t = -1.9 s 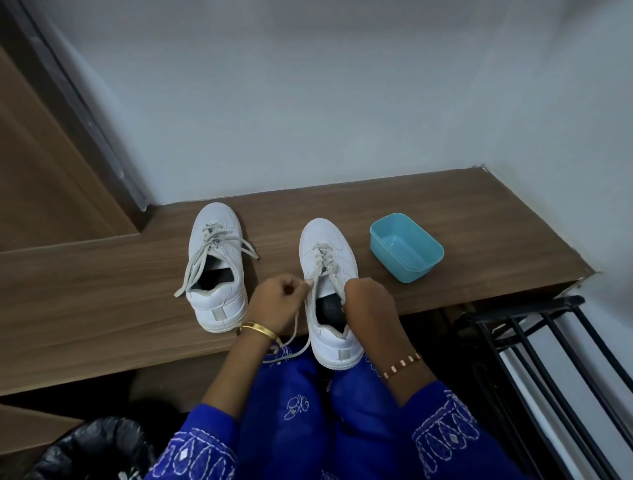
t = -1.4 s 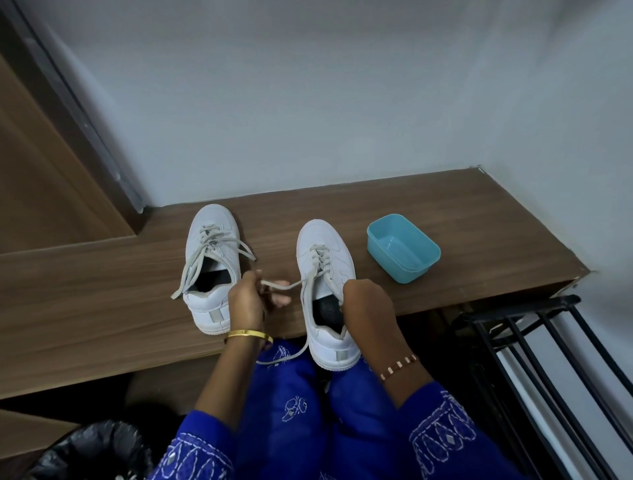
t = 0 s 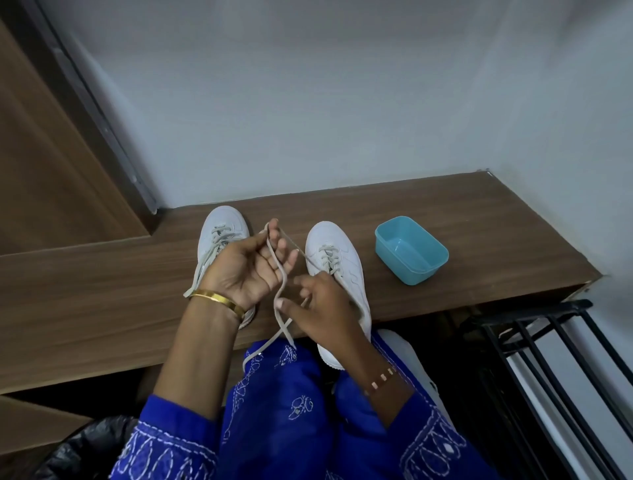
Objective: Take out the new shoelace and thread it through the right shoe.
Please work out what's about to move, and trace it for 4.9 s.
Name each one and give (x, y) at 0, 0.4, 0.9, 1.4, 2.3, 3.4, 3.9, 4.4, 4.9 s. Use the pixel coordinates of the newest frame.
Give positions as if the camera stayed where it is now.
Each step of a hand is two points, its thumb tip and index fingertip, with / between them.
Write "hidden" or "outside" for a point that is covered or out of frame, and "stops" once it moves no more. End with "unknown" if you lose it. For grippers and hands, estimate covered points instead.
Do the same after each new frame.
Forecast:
off-white shoelace: (297, 267) (305, 275) (329, 272) (328, 269) (332, 275) (341, 272) (342, 273) (342, 272) (334, 272)
left hand: (272, 232)/(280, 221) (256, 262)/(265, 253) (323, 275)/(334, 265) (312, 277)/(328, 255) (324, 269)/(322, 272) (337, 282)/(332, 292) (337, 274)/(337, 272) (335, 286)/(321, 265) (328, 302)/(318, 270)
right hand: (275, 298)/(281, 285) (324, 272)/(321, 280) (337, 272)/(333, 268) (338, 265)/(325, 257) (344, 284)/(349, 273) (347, 279)/(351, 278) (357, 278)/(351, 278) (401, 245)/(394, 239) (350, 274)/(346, 269)

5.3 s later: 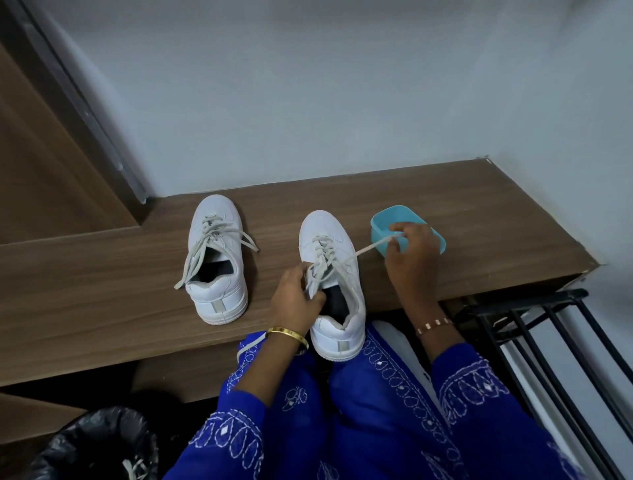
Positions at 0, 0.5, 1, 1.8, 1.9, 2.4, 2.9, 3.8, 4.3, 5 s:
off-white shoelace: (334, 261) (333, 262) (331, 263) (330, 260) (330, 260) (327, 262) (326, 258) (323, 205) (327, 218) (316, 237)
left hand: (319, 295)/(313, 267) (314, 292)/(311, 266) (313, 292)/(311, 266) (318, 282)/(309, 286) (318, 282)/(313, 279) (300, 267)/(309, 267) (292, 245)/(305, 244) (338, 197)/(349, 210) (330, 191)/(340, 208) (297, 195)/(309, 193)
right hand: (394, 236)/(395, 228) (384, 245)/(386, 253) (358, 262)/(356, 269) (339, 254)/(341, 262) (345, 253)/(345, 261) (356, 264)/(352, 266) (355, 244)/(349, 249) (329, 138)/(313, 153) (332, 202)/(328, 206) (350, 222)/(350, 235)

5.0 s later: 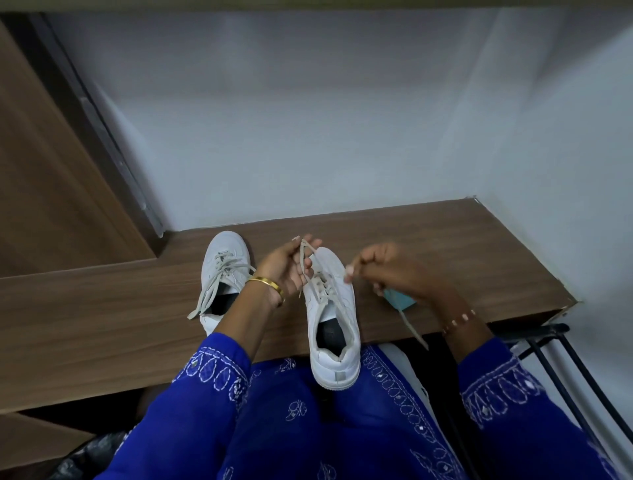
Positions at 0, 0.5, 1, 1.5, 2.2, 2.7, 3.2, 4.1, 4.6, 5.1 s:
off-white shoelace: (318, 279) (322, 269) (323, 262) (323, 264) (330, 275) (326, 295) (327, 297) (330, 286) (327, 268) (327, 268)
left hand: (301, 240)/(311, 239) (319, 241)/(315, 256) (304, 242)/(316, 246) (311, 240)/(322, 243) (281, 267)/(284, 265) (272, 288)/(284, 290) (296, 307)/(294, 290) (299, 253)/(309, 263) (325, 254)/(334, 261) (332, 258)/(347, 266)
right hand: (346, 269)/(346, 280) (324, 253)/(321, 266) (354, 214)/(354, 226) (346, 225)/(346, 253) (382, 241)/(379, 242) (379, 290)/(376, 299) (350, 306)/(344, 289) (365, 235)/(364, 247) (323, 237)/(323, 240) (307, 233)/(316, 239)

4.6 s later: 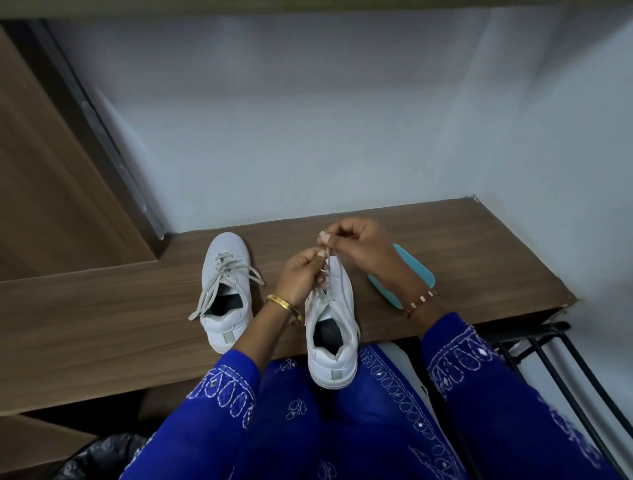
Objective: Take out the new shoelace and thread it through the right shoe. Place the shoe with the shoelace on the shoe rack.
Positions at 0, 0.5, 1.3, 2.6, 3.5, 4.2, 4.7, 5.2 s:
white sneaker (right foot): (330, 317) (330, 317) (330, 317) (330, 317) (330, 317) (330, 317) (327, 316) (326, 303)
white sneaker (left foot): (226, 292) (226, 292) (226, 292) (226, 292) (226, 292) (226, 292) (224, 292) (251, 297)
off-white shoelace: (325, 267) (325, 267) (320, 266) (320, 282) (324, 291) (325, 297) (323, 295) (323, 283)
left hand: (324, 254)/(332, 261) (331, 257)/(345, 266) (322, 261)/(334, 268) (307, 273)/(320, 273) (276, 292)/(282, 294) (277, 293)/(257, 292) (245, 311)/(239, 310) (275, 322)/(273, 313)
right hand: (321, 237)/(321, 240) (305, 233)/(314, 238) (351, 246)/(346, 251) (329, 270)/(320, 272) (375, 269)/(380, 286) (338, 282)/(344, 293) (299, 353)/(327, 347) (304, 330)/(316, 328)

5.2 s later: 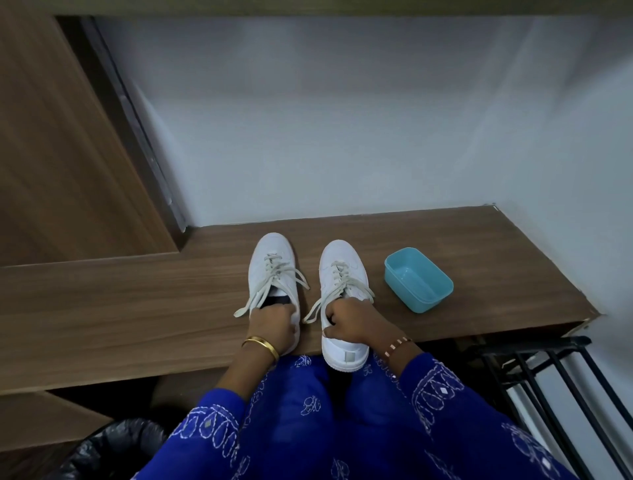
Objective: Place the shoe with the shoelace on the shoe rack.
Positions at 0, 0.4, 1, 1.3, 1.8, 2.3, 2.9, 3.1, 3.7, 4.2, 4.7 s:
white sneaker (right foot): (344, 302) (344, 291) (344, 293) (344, 292) (343, 284) (342, 276) (357, 227) (398, 193) outside outside outside
white sneaker (left foot): (273, 291) (293, 290) (293, 296) (295, 295) (290, 289) (290, 274) (298, 202) (336, 151) (609, 190) outside outside
off-white shoelace: (342, 282) (343, 272) (343, 273) (343, 272) (341, 265) (341, 260) (357, 202) (402, 162) outside outside outside
left hand: (293, 317)/(291, 309) (314, 320)/(310, 314) (312, 325)/(303, 321) (314, 324)/(306, 320) (315, 316)/(310, 310) (316, 319)/(306, 320) (319, 258)/(313, 254) (357, 215)/(352, 213) (590, 274)/(582, 259) outside outside
right hand: (322, 327)/(334, 325) (325, 311)/(333, 321) (334, 328)/(331, 317) (335, 323)/(330, 315) (329, 315)/(327, 300) (333, 318)/(329, 305) (340, 250)/(341, 250) (375, 209)/(377, 214) outside/(630, 289) outside outside

